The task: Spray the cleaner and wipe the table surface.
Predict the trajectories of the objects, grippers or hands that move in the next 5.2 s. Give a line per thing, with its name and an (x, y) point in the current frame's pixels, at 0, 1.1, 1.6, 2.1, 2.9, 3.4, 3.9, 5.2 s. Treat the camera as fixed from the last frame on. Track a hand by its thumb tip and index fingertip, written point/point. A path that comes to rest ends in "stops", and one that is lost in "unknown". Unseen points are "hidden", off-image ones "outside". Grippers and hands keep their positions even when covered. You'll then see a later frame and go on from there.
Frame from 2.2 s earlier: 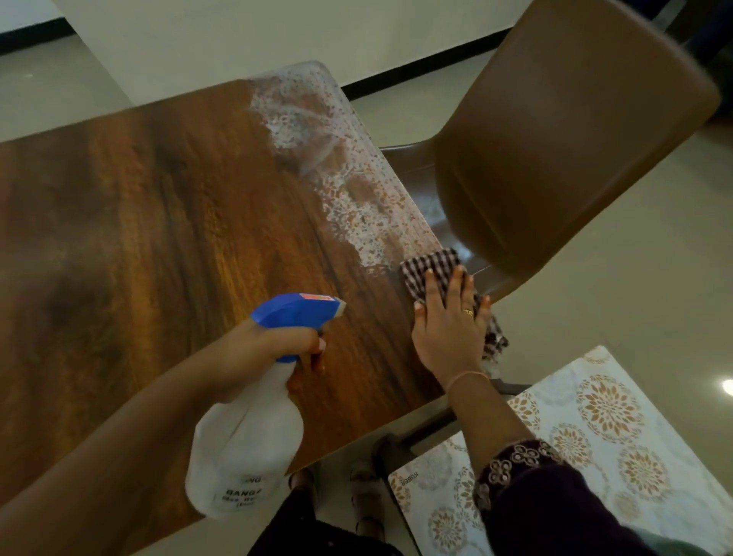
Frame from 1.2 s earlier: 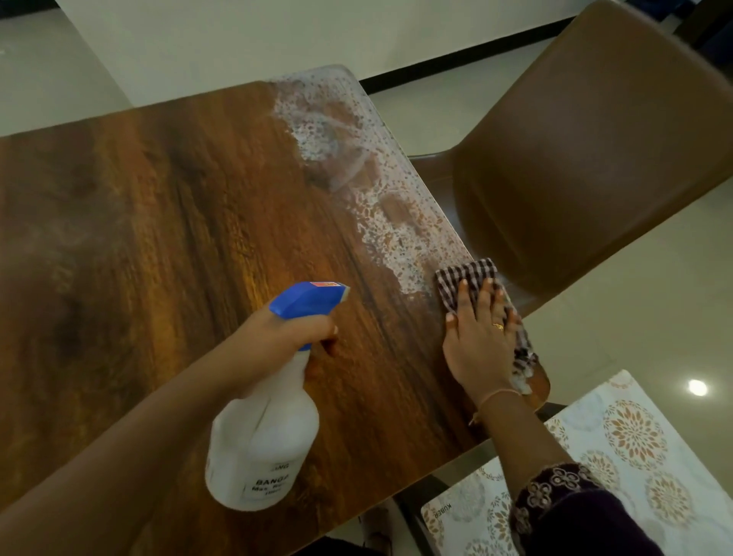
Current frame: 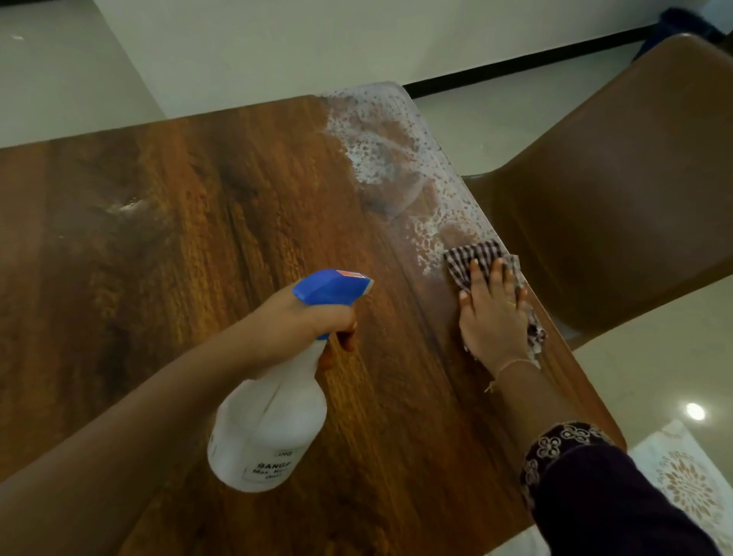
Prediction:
white spray bottle with blue nozzle: (278, 393) (314, 347) (329, 331) (319, 322) (288, 298) (284, 279) (301, 265) (282, 227)
checkered cloth rag: (493, 287) (482, 300) (501, 248) (400, 253) (471, 228) (432, 200) (391, 214) (421, 170)
left hand: (354, 323)/(354, 327) (366, 274)/(364, 284) (388, 264)/(374, 272) (370, 252)/(369, 261) (337, 228)/(336, 235) (340, 215)/(331, 218) (355, 199)/(358, 197) (322, 162)/(321, 166)
right hand: (465, 291)/(476, 260) (449, 308)/(470, 283) (474, 249)/(491, 224) (374, 275)/(364, 242) (448, 237)/(458, 208) (418, 212)/(415, 181) (378, 234)/(360, 210) (398, 178)/(405, 146)

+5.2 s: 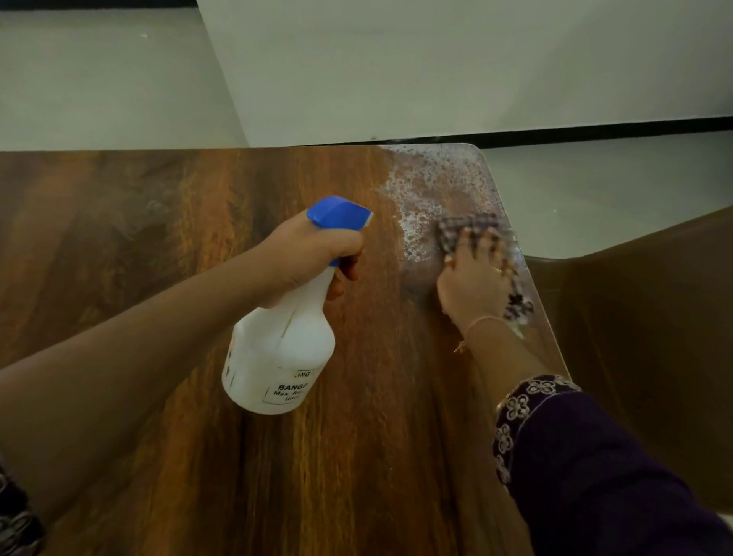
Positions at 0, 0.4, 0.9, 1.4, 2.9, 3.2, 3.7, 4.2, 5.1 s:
white spray bottle with blue nozzle: (291, 321) (294, 306) (281, 285) (290, 248) (306, 187) (292, 192) (277, 197) (272, 202) (268, 258)
checkered cloth rag: (483, 258) (411, 257) (400, 236) (478, 216) (473, 190) (474, 182) (407, 161) (386, 164) (497, 266)
left hand: (360, 249)/(357, 255) (357, 235)/(356, 241) (346, 220)/(346, 223) (357, 191)/(346, 195) (372, 130)/(363, 138) (354, 137)/(353, 146) (337, 146)/(335, 153) (329, 148)/(327, 155) (346, 196)/(343, 203)
right hand: (453, 262)/(470, 226) (387, 269)/(385, 232) (358, 241)/(359, 208) (450, 214)/(464, 188) (448, 190)/(461, 164) (451, 175)/(466, 155) (395, 161)/(395, 135) (354, 168)/(351, 141) (472, 268)/(490, 240)

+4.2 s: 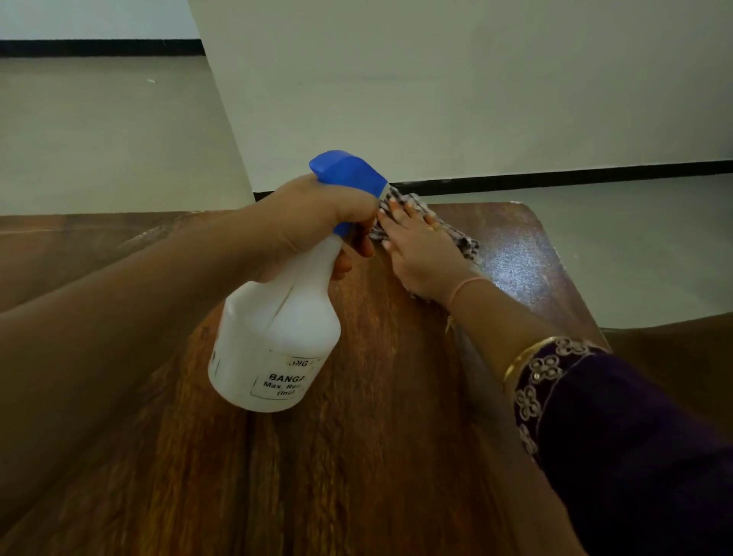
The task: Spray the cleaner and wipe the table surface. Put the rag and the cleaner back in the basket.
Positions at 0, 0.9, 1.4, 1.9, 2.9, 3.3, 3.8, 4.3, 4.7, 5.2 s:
white spray bottle with blue nozzle: (289, 302) (284, 411) hidden hidden hidden hidden hidden hidden hidden hidden
checkered cloth rag: (424, 229) (584, 370) outside outside outside outside hidden hidden hidden hidden
left hand: (369, 225)/(367, 236) (404, 306)/(401, 320) outside unknown
right hand: (384, 234)/(380, 201) (550, 371)/(567, 331) outside/(598, 526) outside outside unknown

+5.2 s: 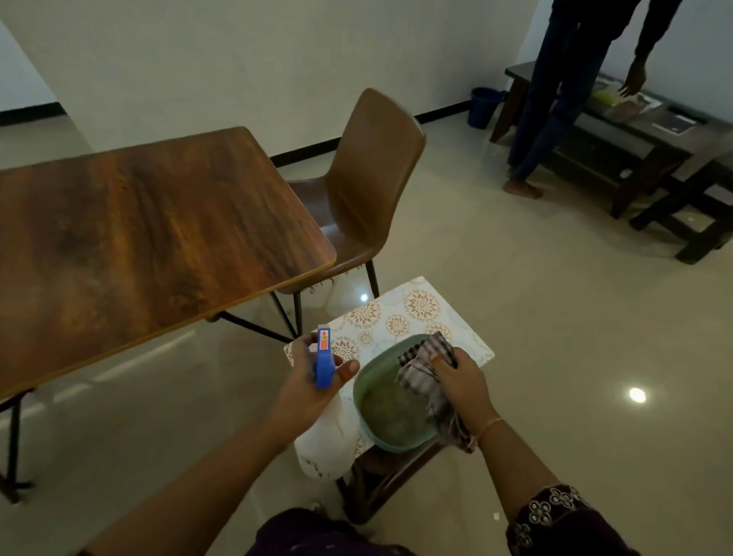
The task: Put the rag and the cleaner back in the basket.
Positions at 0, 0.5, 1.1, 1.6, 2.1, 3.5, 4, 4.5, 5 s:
white spray bottle with blue nozzle: (326, 418) (356, 398) (402, 383) (394, 397) (391, 402) stops
checkered cloth rag: (433, 382) (436, 366) (449, 351) (438, 350) (425, 337) (379, 296) (372, 301) (390, 314) (406, 328)
left hand: (364, 359)/(327, 329) (377, 352)/(361, 333) (416, 361)/(390, 351) (408, 386)/(381, 381) (363, 433)/(341, 405) (391, 259)/(395, 263) (381, 263)/(393, 265) (387, 293)/(370, 309) (396, 333)/(390, 332)
right hand: (435, 352)/(437, 371) (439, 342)/(445, 353) (447, 326)/(445, 329) (438, 325)/(433, 326) (433, 316)/(425, 311) (425, 293)/(408, 308) (421, 274)/(400, 286) (432, 280)/(421, 266) (444, 295)/(438, 291)

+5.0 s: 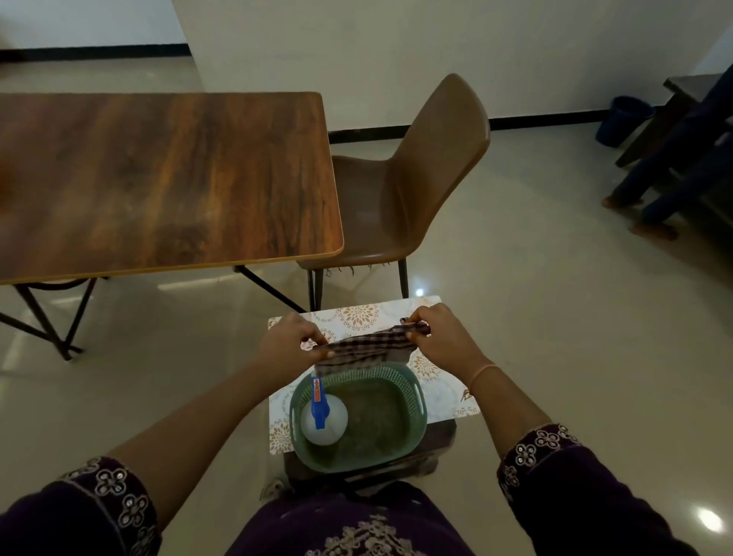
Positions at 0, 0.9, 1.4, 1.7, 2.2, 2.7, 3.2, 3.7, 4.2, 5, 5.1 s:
checkered cloth rag: (369, 347) (362, 357) (366, 361) (375, 388) (376, 416) (372, 418) (372, 421) (372, 421) (375, 410) (381, 418) (379, 418)
left hand: (333, 351)/(327, 348) (355, 348)/(364, 344) (356, 351)/(351, 339) (362, 382)/(350, 370) (364, 424)/(343, 400) (363, 428)/(364, 413) (343, 376)/(350, 357) (285, 352)/(292, 335) (271, 375)/(258, 357) (293, 374)/(275, 375) (289, 373)/(281, 371)
right hand: (410, 329)/(408, 322) (366, 362)/(371, 366) (405, 345)/(408, 341) (391, 375)/(389, 368) (381, 410)/(390, 383) (394, 402)/(388, 402) (383, 369)/(377, 370) (364, 362)/(358, 361) (369, 423)/(393, 418) (369, 458)/(390, 462) (368, 458)/(374, 455)

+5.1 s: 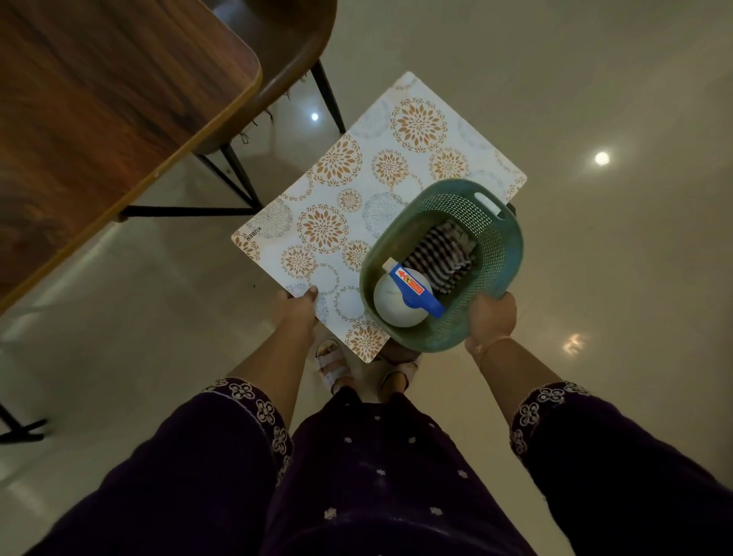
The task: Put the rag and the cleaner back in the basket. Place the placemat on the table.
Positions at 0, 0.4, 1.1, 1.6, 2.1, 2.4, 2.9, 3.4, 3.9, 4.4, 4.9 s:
white spray bottle with blue nozzle: (405, 295) (408, 292) (403, 291) (397, 300) (388, 379) (388, 379) hidden hidden hidden hidden hidden
checkered cloth rag: (443, 256) (444, 255) (442, 252) (440, 261) (442, 282) (443, 301) hidden hidden hidden hidden hidden
white floral placemat: (380, 213) (359, 218) (306, 231) (262, 203) (197, 215) (158, 187) (60, 138) (11, 153) outside outside outside
left hand: (316, 284)/(302, 288) (289, 293)/(286, 301) (210, 318)/(214, 320) (104, 292)/(116, 291) (24, 370)/(6, 347) outside outside outside outside outside outside
right hand: (474, 299)/(475, 292) (482, 297)/(476, 289) (468, 289)/(469, 279) (475, 265)/(468, 260) (400, 211)/(428, 165) (252, 245)/(289, 227) (87, 170)/(54, 132) outside outside outside outside

